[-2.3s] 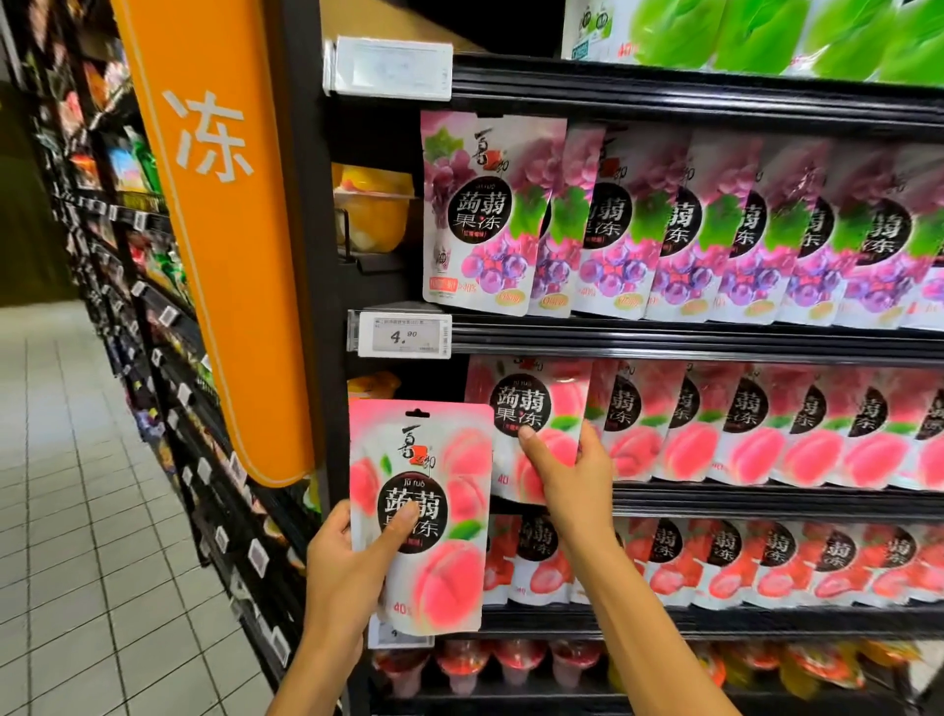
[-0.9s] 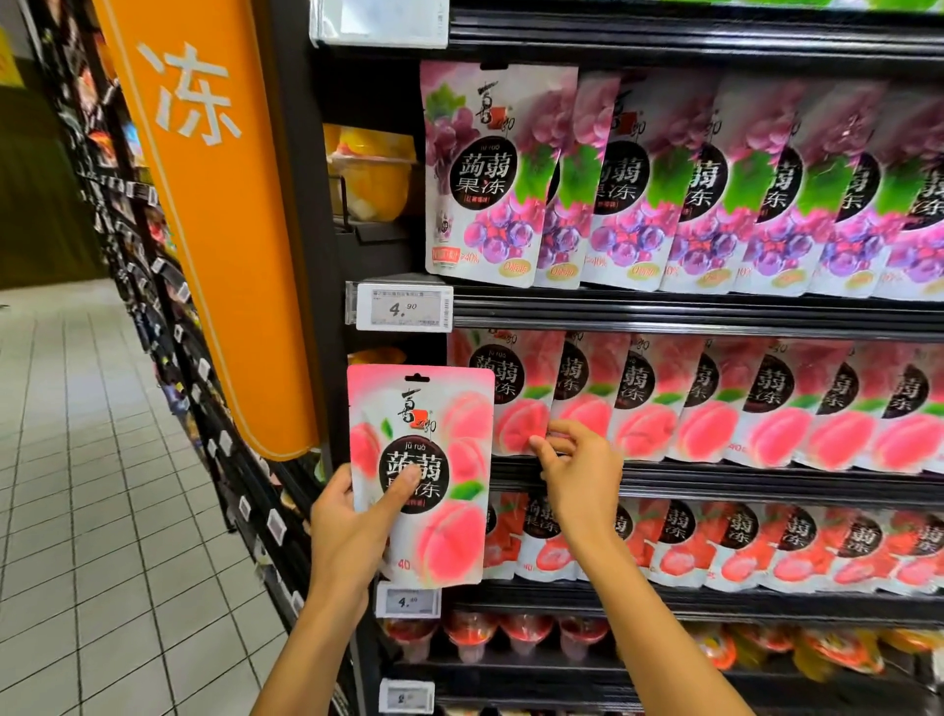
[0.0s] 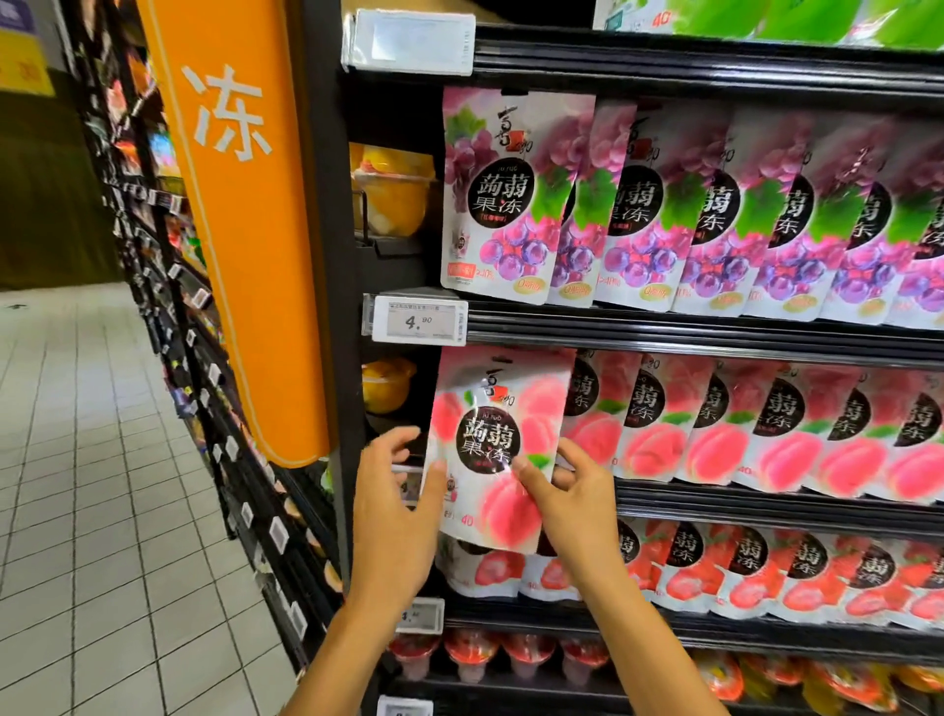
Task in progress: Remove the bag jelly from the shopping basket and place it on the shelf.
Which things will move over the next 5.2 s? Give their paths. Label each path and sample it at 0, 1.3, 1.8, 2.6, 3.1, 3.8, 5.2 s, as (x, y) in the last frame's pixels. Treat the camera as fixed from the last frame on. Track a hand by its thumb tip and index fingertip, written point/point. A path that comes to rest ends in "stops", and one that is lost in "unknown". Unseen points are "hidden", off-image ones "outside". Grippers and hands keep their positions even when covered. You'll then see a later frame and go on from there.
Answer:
pink peach jelly pouch: (497, 446) (453, 404) stops
left hand: (439, 457)/(424, 430) (464, 475)/(429, 409) (468, 475)/(432, 410) (582, 504)/(576, 438) (638, 518)/(632, 453) (680, 515)/(677, 452) (701, 511)/(731, 449)
right hand: (513, 457)/(521, 455) (488, 435)/(497, 422) (531, 431)/(543, 423) (612, 440)/(606, 446) (683, 448)/(687, 447) (699, 464)/(685, 466) (807, 461)/(805, 456)

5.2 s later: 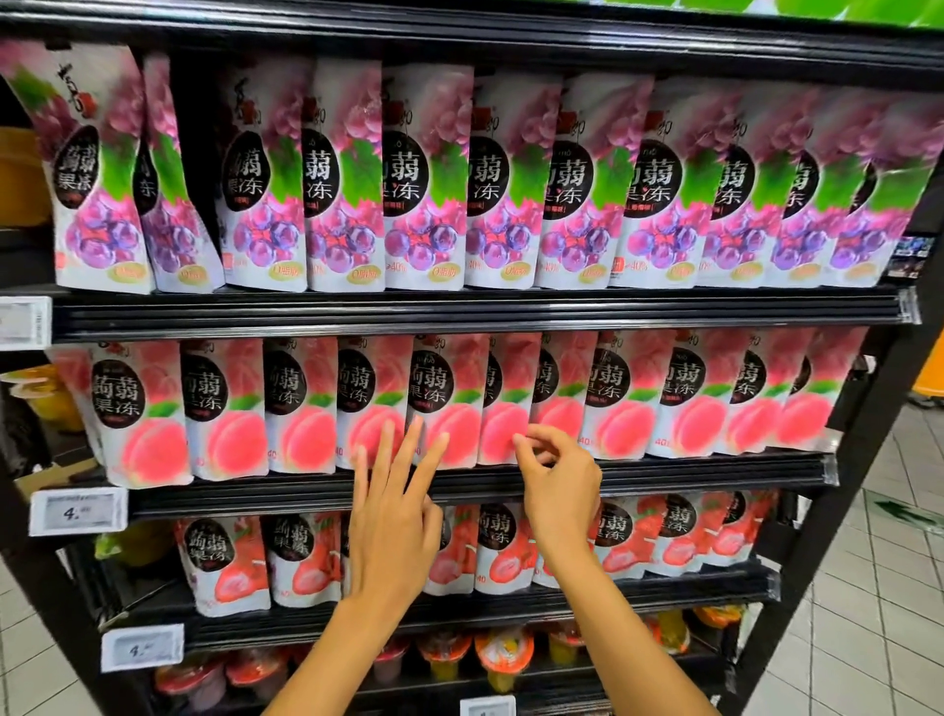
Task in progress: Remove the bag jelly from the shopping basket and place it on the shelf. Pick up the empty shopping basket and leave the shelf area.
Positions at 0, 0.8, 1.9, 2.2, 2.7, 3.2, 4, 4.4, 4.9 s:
left hand: (417, 496)/(435, 429) (461, 504)/(476, 442) outside outside outside outside unknown
right hand: (519, 432)/(523, 427) (582, 424)/(578, 429) outside outside outside outside outside outside unknown

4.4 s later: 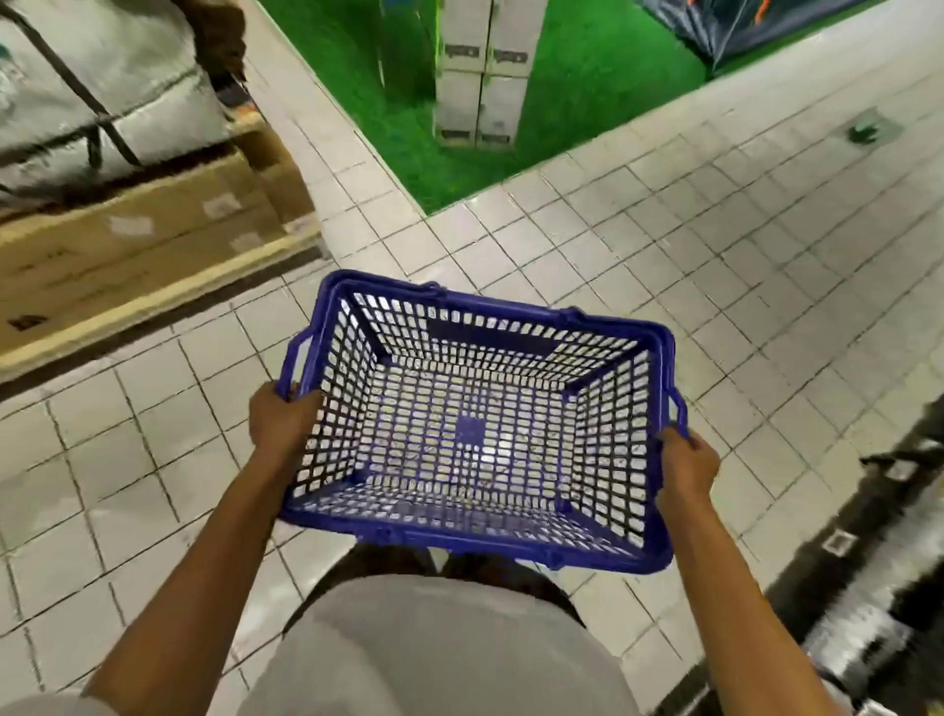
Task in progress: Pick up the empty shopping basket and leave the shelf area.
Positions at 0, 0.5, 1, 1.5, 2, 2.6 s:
blue plastic shopping basket: (475, 425) (461, 208) (461, 86) (436, 10) (394, 23) (401, 120)
left hand: (322, 397)/(309, 397) (331, 200)/(322, 208) (344, 74)/(341, 93) (341, 9)/(339, 37) (321, 47)/(325, 53) (348, 144)/(349, 153)
right hand: (659, 436)/(661, 427) (606, 188)/(605, 184) (579, 54)/(576, 59) outside outside (451, 89)/(450, 83)

